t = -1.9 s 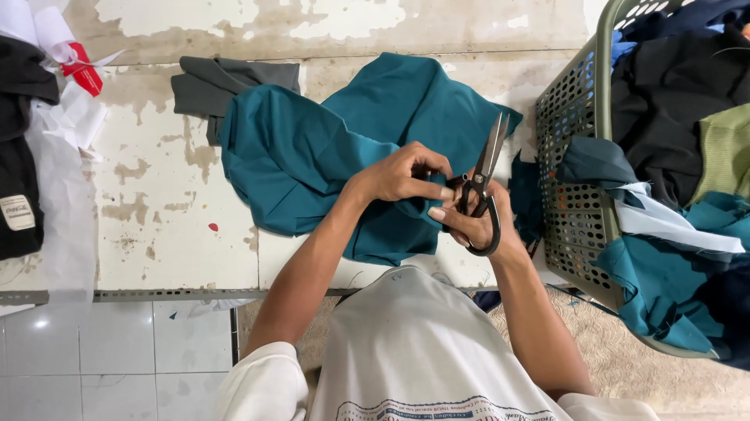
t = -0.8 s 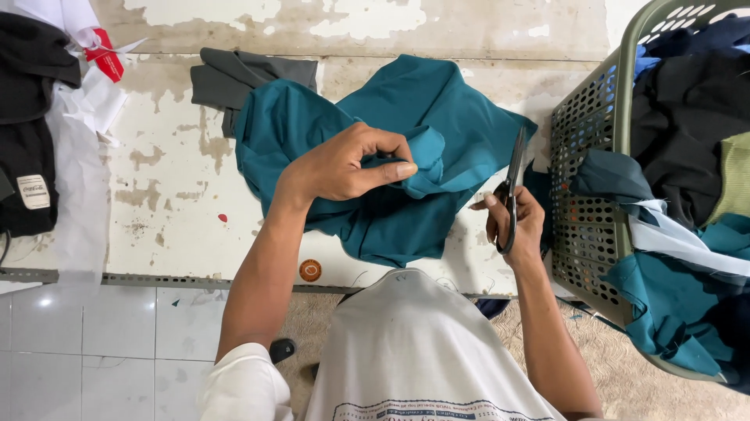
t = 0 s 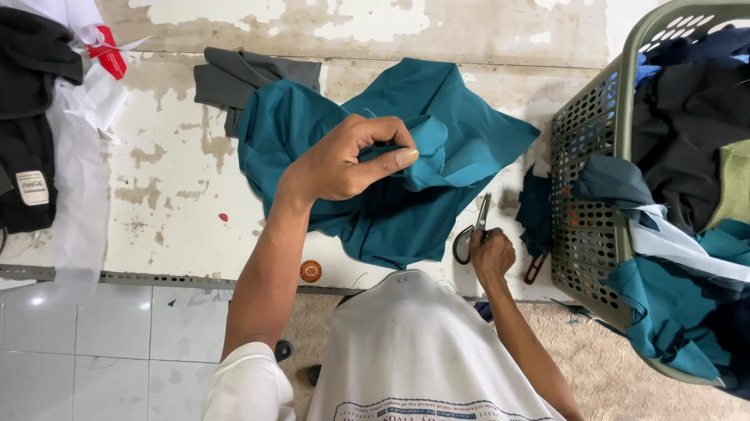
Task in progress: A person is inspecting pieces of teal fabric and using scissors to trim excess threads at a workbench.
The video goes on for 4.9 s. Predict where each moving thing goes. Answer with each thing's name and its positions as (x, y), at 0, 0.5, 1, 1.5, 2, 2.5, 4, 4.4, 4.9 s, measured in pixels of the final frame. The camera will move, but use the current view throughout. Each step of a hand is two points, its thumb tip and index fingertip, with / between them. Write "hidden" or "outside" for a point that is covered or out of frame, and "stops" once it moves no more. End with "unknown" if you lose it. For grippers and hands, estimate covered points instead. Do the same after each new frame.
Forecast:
left hand: (416, 152)/(415, 172) (411, 131)/(410, 153) (396, 87)/(390, 107) (389, 94)/(384, 111) (410, 115)/(405, 142) (417, 167)/(421, 167) (429, 177)/(425, 191) (435, 181)/(437, 189) (442, 179)/(444, 188)
right hand: (479, 231)/(487, 241) (447, 175)/(449, 167) (446, 197)/(441, 195) (473, 180)/(459, 179) (537, 162)/(518, 161) (546, 146)/(530, 145) (454, 178)/(450, 188) (454, 175)/(452, 185) (452, 165)/(447, 166)

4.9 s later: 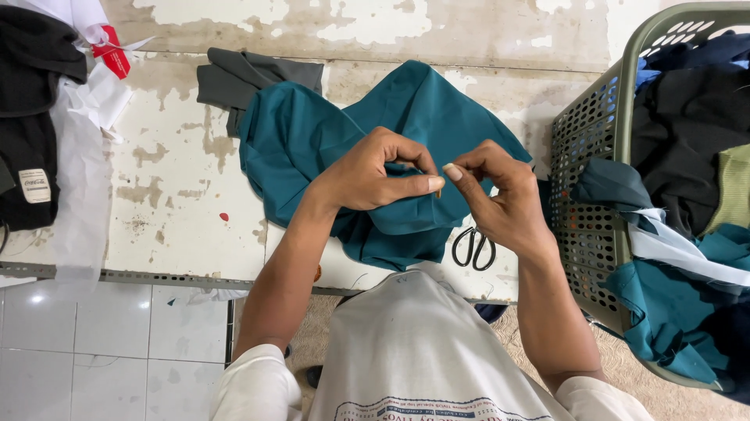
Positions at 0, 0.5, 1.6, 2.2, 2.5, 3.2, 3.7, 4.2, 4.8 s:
black-handled scissors: (476, 237) (476, 237) (521, 217) (472, 244) (469, 243) (466, 246) (465, 248) (462, 247) (491, 202)
left hand: (443, 180)/(444, 189) (437, 161)/(442, 171) (441, 170)/(452, 176) (450, 171)/(459, 178) (451, 170)/(459, 178) (456, 169)/(463, 181) (455, 169)/(463, 181) (454, 169)/(458, 181) (432, 149)/(440, 154)
right hand: (453, 167)/(447, 168) (485, 224)/(496, 223) (514, 230)/(504, 235) (460, 274)/(456, 263) (458, 268)/(454, 262) (460, 274)/(453, 263) (458, 277)/(451, 266) (455, 279)/(451, 268) (473, 200)/(472, 222)

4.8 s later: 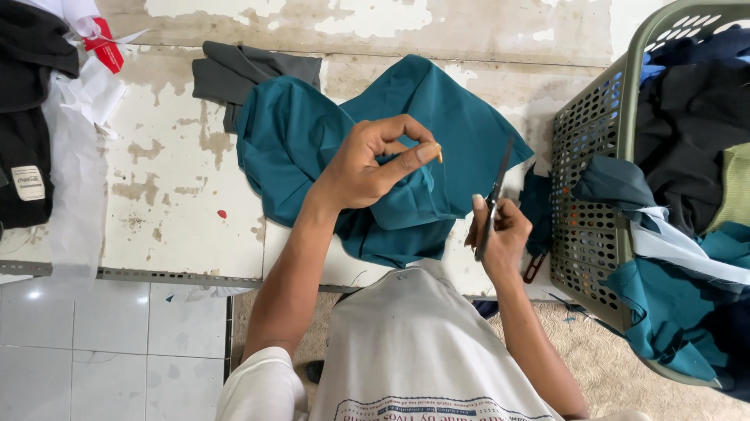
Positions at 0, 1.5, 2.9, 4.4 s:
black-handled scissors: (492, 201) (465, 251) stops
left hand: (433, 148)/(441, 154) (432, 141)/(438, 143) (421, 147)/(426, 143) (424, 140)/(430, 139)
right hand: (473, 199)/(473, 220) (412, 185)/(414, 178) (409, 202)/(412, 193) (424, 190)/(423, 190)

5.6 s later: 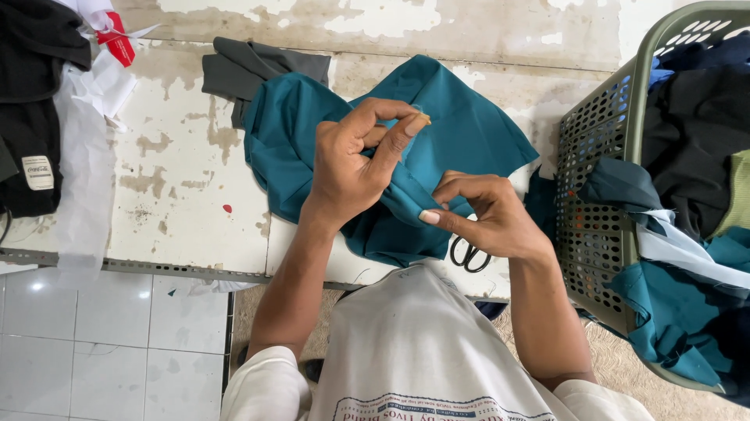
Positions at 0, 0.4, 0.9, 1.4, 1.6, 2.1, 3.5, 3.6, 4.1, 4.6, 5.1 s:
left hand: (417, 122)/(420, 118) (406, 120)/(401, 120) (391, 113)/(393, 117) (374, 86)/(380, 98) (338, 55)/(342, 70) (295, 34)/(298, 48) (459, 194)/(458, 145) (472, 188)/(470, 150) (455, 157)/(442, 165) (442, 102)/(414, 117) (436, 60)/(419, 43)
right hand: (428, 215)/(429, 214) (476, 203)/(485, 217) (497, 189)/(502, 208) (464, 205)/(468, 200) (442, 213)/(456, 216) (468, 181)/(473, 192) (444, 175)/(440, 177) (456, 176)/(453, 175) (434, 181)/(435, 177) (458, 167)/(457, 167) (449, 162)/(445, 163)

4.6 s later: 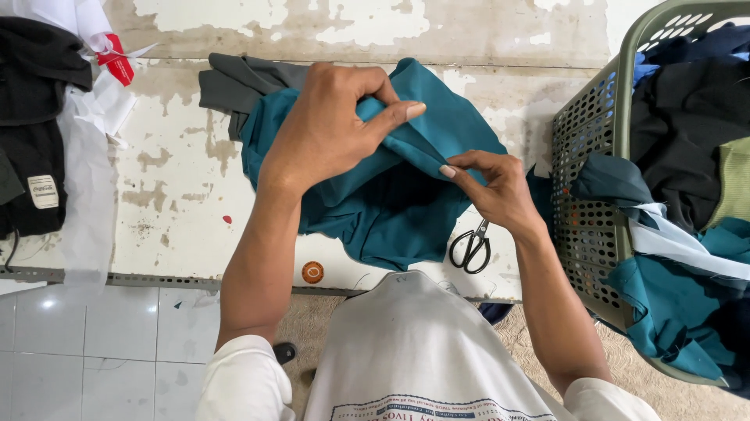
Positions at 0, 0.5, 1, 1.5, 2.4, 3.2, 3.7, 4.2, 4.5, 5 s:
left hand: (421, 106)/(395, 123) (412, 66)/(396, 50) (445, 204)/(417, 180) (409, 172)/(397, 134) (419, 137)/(403, 160) (419, 148)/(406, 169) (429, 158)/(413, 178) (427, 164)/(408, 181) (428, 173)/(410, 181) (434, 185)/(423, 186)
right hand: (447, 169)/(446, 169) (437, 165)/(434, 166) (436, 173)/(436, 170) (440, 203)/(438, 199) (457, 191)/(453, 187) (485, 165)/(483, 151) (432, 185)/(424, 165) (438, 185)/(433, 185) (445, 177)/(440, 178) (456, 163)/(453, 168)

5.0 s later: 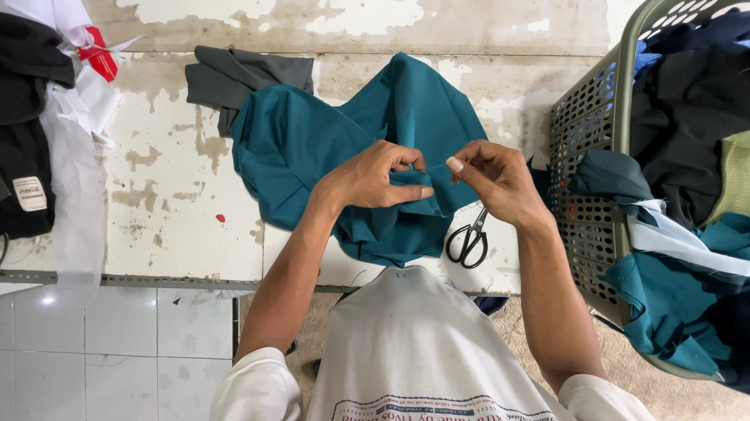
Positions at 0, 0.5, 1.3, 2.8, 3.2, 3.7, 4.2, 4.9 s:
left hand: (429, 186)/(418, 188) (436, 166)/(432, 179) (410, 166)/(416, 169) (396, 148)/(399, 155) (384, 134)/(389, 138) (397, 132)/(403, 134) (403, 128)/(412, 130) (404, 123)/(413, 125)
right hand: (452, 163)/(449, 168) (453, 155)/(452, 155) (460, 243)/(477, 245) (426, 198)/(429, 199) (445, 203)/(448, 203) (477, 200)/(481, 205) (460, 244)/(479, 244) (512, 250)/(465, 260)

